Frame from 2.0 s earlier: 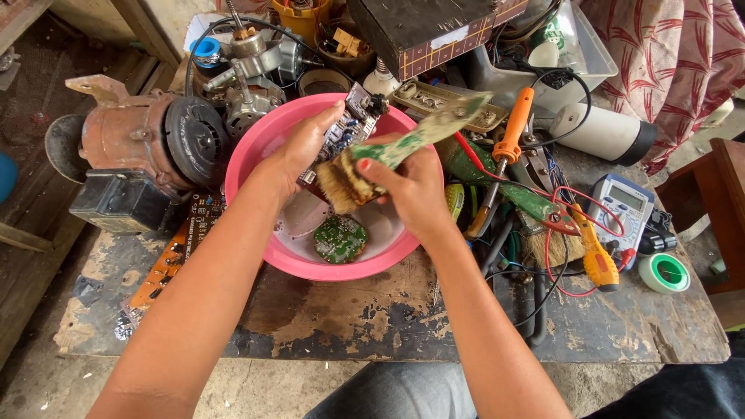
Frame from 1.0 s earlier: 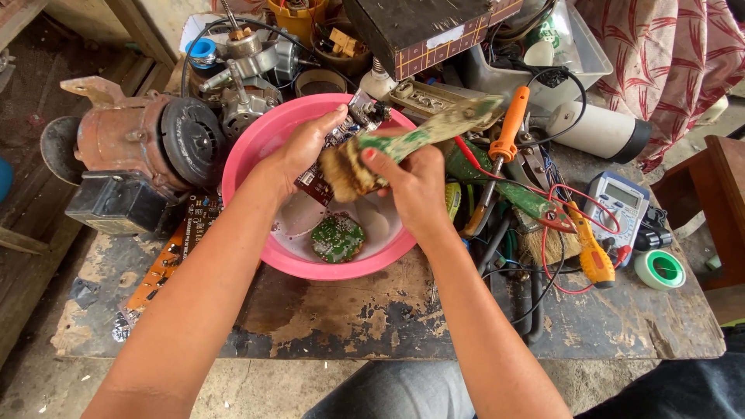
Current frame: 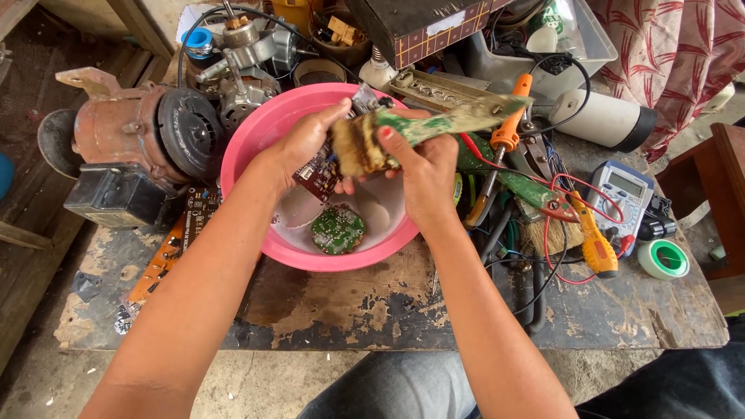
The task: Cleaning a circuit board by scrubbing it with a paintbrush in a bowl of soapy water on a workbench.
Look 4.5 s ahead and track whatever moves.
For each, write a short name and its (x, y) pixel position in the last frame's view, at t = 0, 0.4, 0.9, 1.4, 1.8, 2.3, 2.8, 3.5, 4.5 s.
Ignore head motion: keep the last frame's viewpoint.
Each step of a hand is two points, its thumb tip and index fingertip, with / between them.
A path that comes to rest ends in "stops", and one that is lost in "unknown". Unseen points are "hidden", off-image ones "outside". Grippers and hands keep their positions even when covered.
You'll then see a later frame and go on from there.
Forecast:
green-handled paintbrush: (417, 128) (395, 138) (411, 129) (415, 128) (392, 138) (397, 138) (430, 127) (407, 139) (431, 130)
maroon rectangular circuit board: (328, 154) (337, 131) (322, 160) (324, 161) (339, 125) (338, 132) (333, 153) (339, 127) (335, 155)
left hand: (344, 99)/(359, 125) (342, 107)/(342, 104) (339, 81)/(345, 165) (345, 108)/(362, 128) (341, 95)/(338, 95) (347, 104)/(347, 104) (342, 91)/(365, 160) (340, 101)/(340, 109) (338, 97)/(355, 158)
right hand: (382, 128)/(386, 120) (355, 147)/(359, 132) (376, 130)/(381, 117) (376, 132)/(379, 121) (354, 149)/(358, 132) (358, 148)/(361, 134) (396, 127)/(398, 128) (375, 150)/(377, 140) (397, 135)/(398, 127)

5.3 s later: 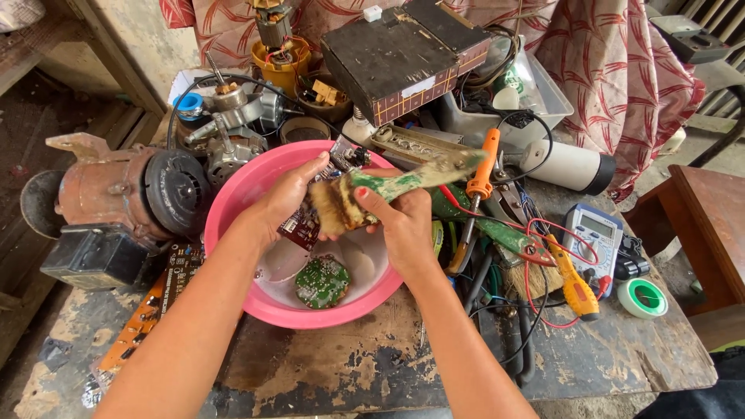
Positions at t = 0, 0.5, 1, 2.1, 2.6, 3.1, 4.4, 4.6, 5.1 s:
green-handled paintbrush: (391, 186) (410, 180) (412, 176) (385, 187) (403, 183) (414, 180) (416, 179) (401, 183) (384, 187)
maroon rectangular circuit board: (310, 209) (317, 201) (316, 199) (318, 186) (316, 208) (319, 206) (318, 206) (314, 207) (306, 208)
left hand: (320, 154)/(335, 199) (316, 149)/(335, 204) (326, 151)/(348, 206) (316, 154)/(326, 175) (324, 150)/(340, 215) (333, 156)/(349, 212) (337, 158)/(352, 208) (329, 159)/(341, 203) (321, 155)/(337, 199)
right hand: (358, 189)/(360, 175) (376, 178)/(377, 174) (385, 185)/(386, 176) (349, 194)/(355, 179) (370, 181)/(373, 172) (377, 176)/(382, 164) (381, 177)/(382, 167) (366, 187)/(371, 179) (346, 197)/(354, 184)

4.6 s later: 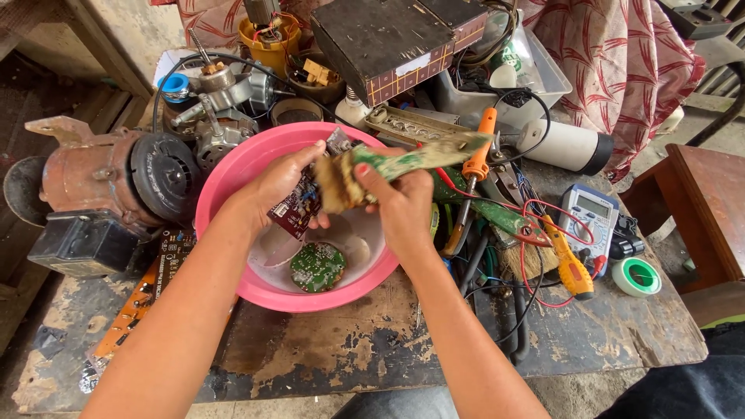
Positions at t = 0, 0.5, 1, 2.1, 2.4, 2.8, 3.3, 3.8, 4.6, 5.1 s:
green-handled paintbrush: (396, 166) (378, 170) (387, 169) (418, 160) (413, 161) (408, 162) (419, 162) (420, 160) (399, 163) (422, 162)
left hand: (322, 142)/(335, 188) (313, 138)/(331, 184) (320, 141)/(338, 192) (331, 144)/(349, 199) (331, 145)/(348, 195) (326, 152)/(347, 199) (329, 142)/(355, 200) (330, 143)/(351, 195) (317, 134)/(348, 193) (322, 143)/(347, 203)
right hand: (360, 171)/(365, 162) (340, 181)/(348, 167) (348, 171)/(356, 158) (383, 160)/(385, 156) (377, 157)/(380, 153) (371, 162)/(376, 159) (384, 159)/(388, 150) (388, 164)/(390, 157) (363, 164)/(368, 162) (374, 160)/(378, 157)

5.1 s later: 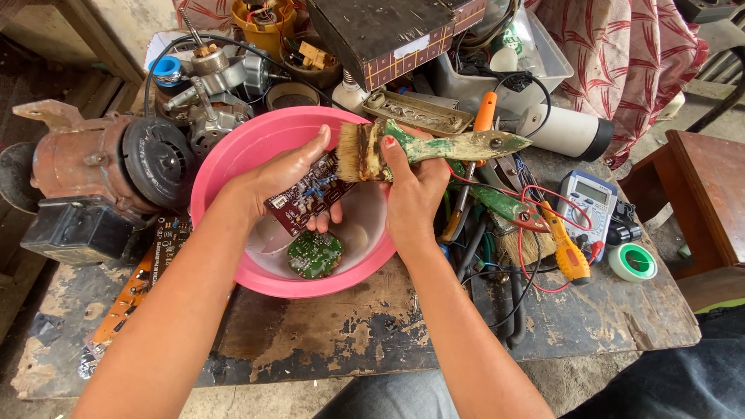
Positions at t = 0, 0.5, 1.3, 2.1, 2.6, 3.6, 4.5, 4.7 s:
green-handled paintbrush: (421, 149) (417, 146) (418, 147) (402, 148) (406, 149) (424, 150) (393, 149) (346, 159)
maroon rectangular circuit board: (314, 187) (312, 184) (312, 186) (308, 187) (307, 184) (316, 180) (303, 164) (313, 176)
left hand: (320, 129)/(345, 191) (322, 124)/(347, 172) (326, 126)/(350, 184) (325, 130)/(342, 171) (317, 121)/(345, 176) (324, 126)/(346, 181) (310, 124)/(320, 161) (329, 153)/(318, 170)
right hand: (373, 147)/(377, 144) (383, 149)/(387, 140) (382, 144)/(383, 143) (373, 156)/(376, 150) (368, 149)/(375, 135) (392, 141)/(400, 127) (365, 151)/(370, 134) (332, 194)/(349, 193)

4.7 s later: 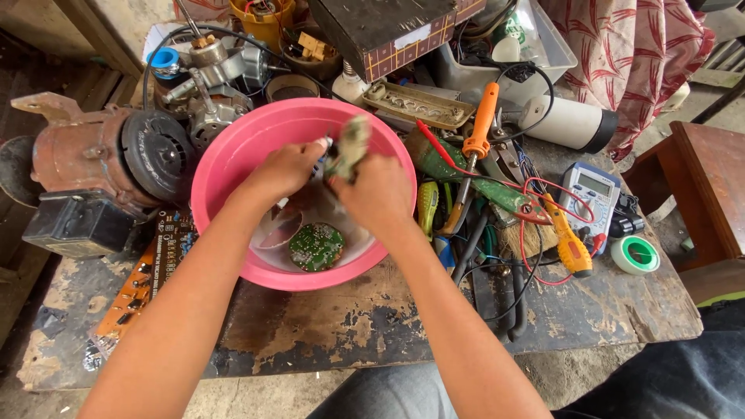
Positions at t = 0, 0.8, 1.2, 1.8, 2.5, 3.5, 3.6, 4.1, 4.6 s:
green-handled paintbrush: (347, 154) (338, 154) (359, 157) (377, 145) (344, 155) (373, 151) (357, 158) (364, 151) (365, 156)
maroon rectangular circuit board: (314, 170) (300, 175) (302, 180) (299, 165) (301, 165) (298, 175) (297, 180) (302, 170) (300, 175)
left hand: (330, 147)/(319, 165) (312, 133)/(296, 154) (296, 119)/(322, 179) (304, 127)/(311, 154) (299, 122)/(322, 168) (305, 128)/(325, 174) (307, 127)/(323, 177) (304, 131)/(317, 176) (303, 121)/(319, 170)
right hand: (333, 188)/(351, 188) (333, 190)/(350, 188) (339, 157)/(342, 138) (352, 142)/(360, 132) (331, 184)/(344, 182) (337, 161)/(347, 166) (331, 162)/(339, 146) (346, 162)/(358, 172) (340, 164)/(342, 151)

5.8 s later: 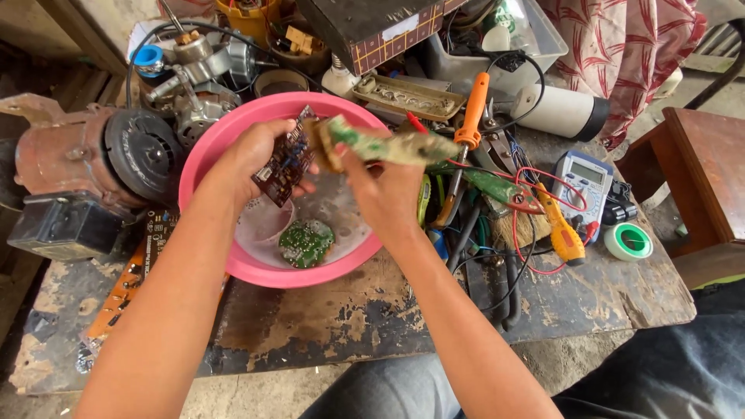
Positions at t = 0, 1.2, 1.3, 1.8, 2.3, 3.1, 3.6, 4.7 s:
green-handled paintbrush: (375, 145) (377, 140) (367, 144) (375, 141) (354, 146) (352, 150) (361, 143) (332, 151)
right hand: (346, 145)/(350, 139) (344, 148)/(361, 178) (333, 143)/(342, 151) (346, 148)/(360, 172) (328, 150)/(332, 136) (325, 155)/(329, 143) (338, 166)/(357, 181) (327, 182)/(348, 191)

